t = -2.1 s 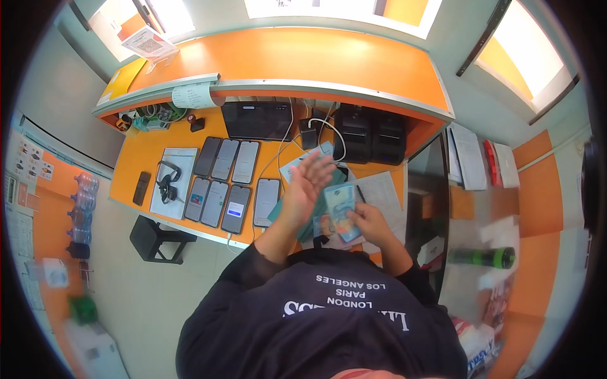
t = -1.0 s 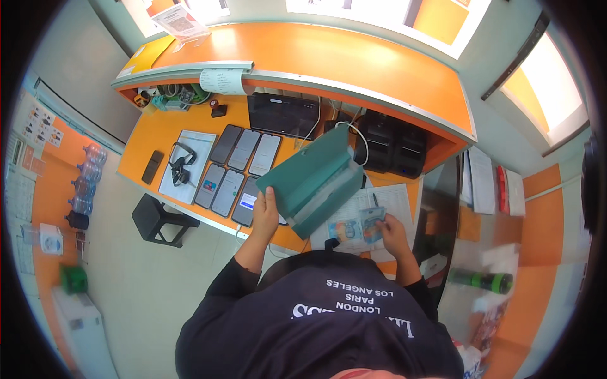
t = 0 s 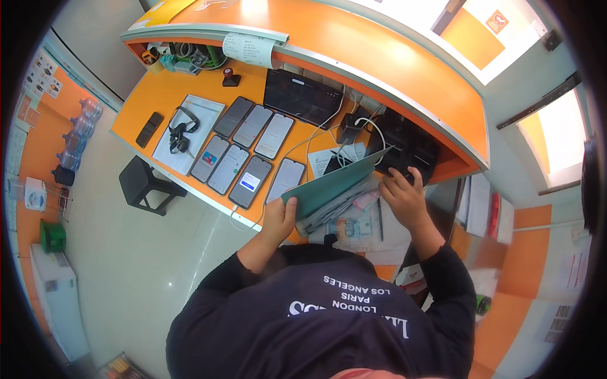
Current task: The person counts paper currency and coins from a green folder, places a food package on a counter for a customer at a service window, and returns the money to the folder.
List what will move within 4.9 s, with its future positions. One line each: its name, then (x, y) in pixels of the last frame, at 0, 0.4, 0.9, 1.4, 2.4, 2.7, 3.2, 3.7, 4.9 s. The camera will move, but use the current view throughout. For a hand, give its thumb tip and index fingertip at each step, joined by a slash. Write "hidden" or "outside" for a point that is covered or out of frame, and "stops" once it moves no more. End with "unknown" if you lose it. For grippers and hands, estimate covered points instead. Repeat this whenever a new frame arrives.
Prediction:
left hand: (294, 197)/(298, 191) (293, 198)/(297, 190) (291, 196)/(294, 194) (289, 196)/(292, 195) (295, 202)/(301, 193) (294, 202)/(300, 193) (297, 203)/(304, 192) (296, 203)/(304, 193) (289, 197)/(274, 182)
right hand: (386, 192)/(384, 187) (389, 187)/(388, 183) (389, 189)/(387, 188) (392, 187)/(390, 187) (385, 194)/(385, 192) (388, 191)/(387, 190) (383, 191)/(383, 190) (380, 201)/(381, 197) (360, 220)/(358, 218)

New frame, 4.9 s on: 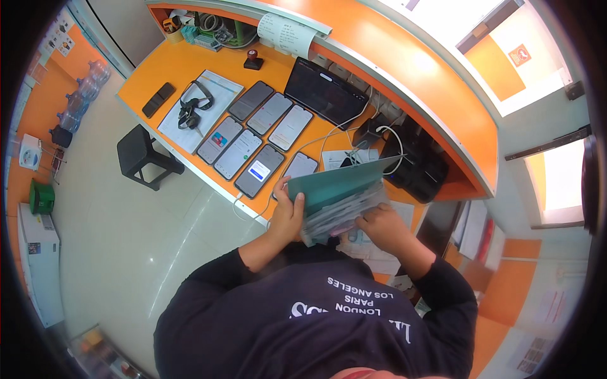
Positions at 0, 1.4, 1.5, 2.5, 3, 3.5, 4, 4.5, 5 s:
green expanding folder: (343, 196) (346, 194) (346, 194) (344, 192) (340, 189) (338, 185) (338, 185) (341, 189) (345, 193)
left hand: (301, 194)/(288, 175) (319, 226)/(315, 190) (319, 227)/(316, 191) (320, 227)/(313, 188) (318, 223)/(307, 182) (315, 222)/(303, 182) (318, 221)/(299, 183) (323, 236)/(302, 182) (318, 224)/(305, 185)
right hand: (367, 227)/(365, 225) (369, 224)/(364, 218) (367, 225)/(362, 219) (352, 227)/(354, 224) (355, 226)/(355, 220) (359, 220)/(358, 219) (362, 229)/(366, 226) (363, 231)/(366, 229) (364, 220)/(361, 214)

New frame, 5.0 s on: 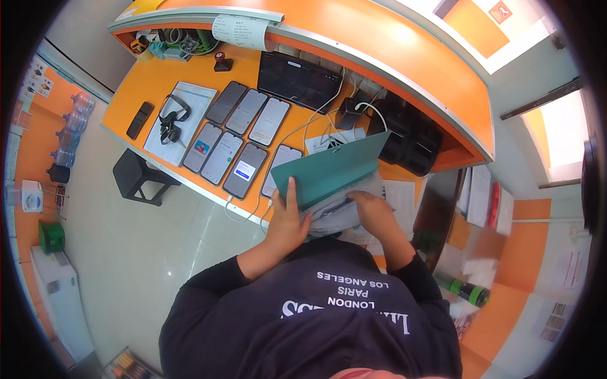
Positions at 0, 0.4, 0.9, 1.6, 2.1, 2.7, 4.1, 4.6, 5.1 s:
left hand: (309, 215)/(287, 178) (308, 214)/(287, 178) (307, 213)/(287, 178) (315, 224)/(288, 177) (298, 208)/(277, 180) (309, 216)/(276, 180) (312, 225)/(281, 182) stops
right hand: (358, 203)/(353, 197) (354, 207)/(351, 200) (354, 208)/(355, 205) (365, 208)/(354, 200) (363, 217)/(357, 213) (364, 217)/(352, 205) stops

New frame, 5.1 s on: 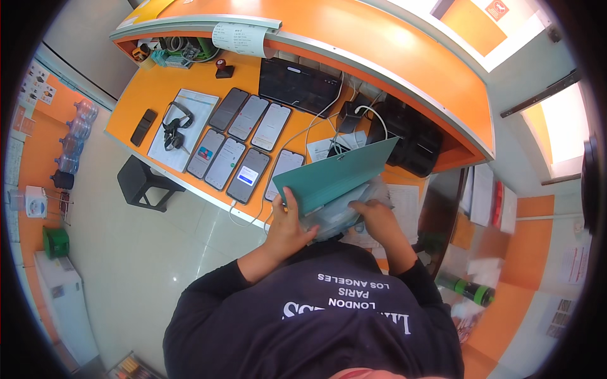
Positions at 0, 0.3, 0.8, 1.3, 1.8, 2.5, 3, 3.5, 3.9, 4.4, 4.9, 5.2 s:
green expanding folder: (335, 184) (334, 183) (329, 174) (334, 182) (332, 176) (330, 179) (325, 173) (317, 169) (314, 168) (308, 158) stops
worn grey banknote: hidden hidden hidden hidden hidden hidden hidden (350, 182) (372, 185) (372, 190) (353, 186) (343, 186)
left hand: (315, 227)/(283, 186) (314, 226)/(282, 185) (311, 222)/(273, 181) (314, 227)/(282, 186) (314, 227)/(277, 186) (310, 217)/(277, 183) (303, 214)/(273, 182) (293, 206)/(266, 176) (276, 188)/(253, 159) (359, 202)/(357, 191) (342, 194)/(339, 191) (333, 195)/(331, 191)
right hand: (365, 216)/(353, 205) (365, 215)/(352, 203) (412, 183)/(422, 176) (396, 174)/(401, 166) (317, 216)/(315, 211) (303, 213)/(303, 209) (310, 216)/(313, 213) (361, 176)/(354, 172) (386, 179)/(381, 168) (386, 188)/(384, 176) (385, 179)/(389, 175) (363, 195)/(367, 192)

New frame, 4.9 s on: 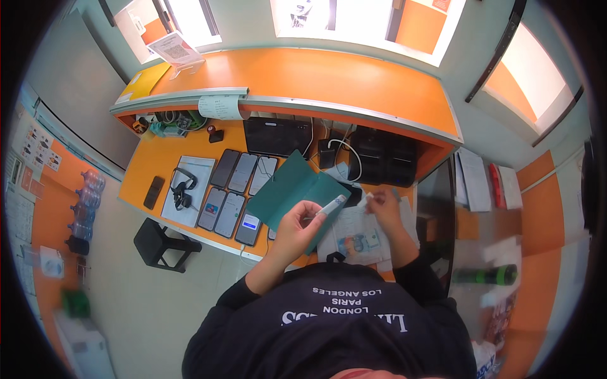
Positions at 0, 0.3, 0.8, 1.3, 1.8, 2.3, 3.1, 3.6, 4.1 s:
worn grey banknote: (331, 207) (325, 209) (342, 226) (340, 235) (321, 238) (318, 240) (322, 240) (325, 237) (325, 235)
left hand: (323, 215)/(322, 214) (318, 219)/(316, 216) (331, 228)/(332, 226) (337, 234)/(329, 225) (325, 239)/(324, 229) (319, 242)/(315, 240) (322, 244)/(318, 238) (323, 247)/(322, 236) (325, 242)/(321, 232)
right hand: (369, 197)/(372, 193) (358, 218)/(361, 215) (351, 228)/(347, 229) (347, 232)/(340, 236) (328, 244)/(331, 243) (324, 248)/(329, 246) (331, 244)/(333, 235) (331, 241)/(336, 233) (333, 238)/(336, 231)

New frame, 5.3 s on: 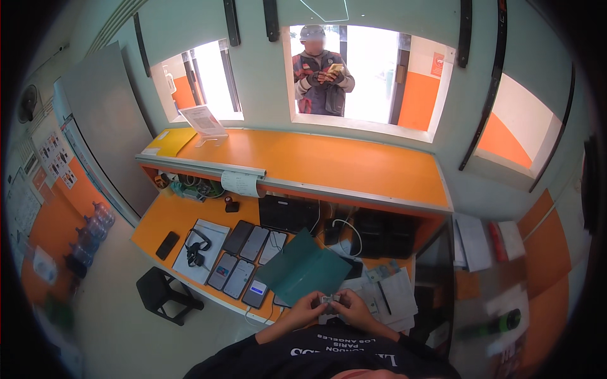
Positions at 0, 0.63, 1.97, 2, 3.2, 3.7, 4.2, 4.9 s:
worn grey banknote: (330, 299) (334, 299) (348, 284) (346, 287) (333, 284) (335, 286) (337, 281) (347, 282)
left hand: (327, 305)/(326, 301) (330, 305)/(327, 299) (314, 277)/(313, 270) (317, 275)/(316, 266) (337, 296)/(341, 290) (335, 297)/(344, 290) (337, 282)/(351, 278) (276, 213)/(273, 215)
right hand: (333, 303)/(335, 298) (339, 297)/(341, 292) (361, 279)/(357, 276) (357, 284)/(353, 281) (353, 281)/(356, 274) (341, 297)/(342, 290) (344, 314)/(346, 309) (405, 338)/(406, 337)

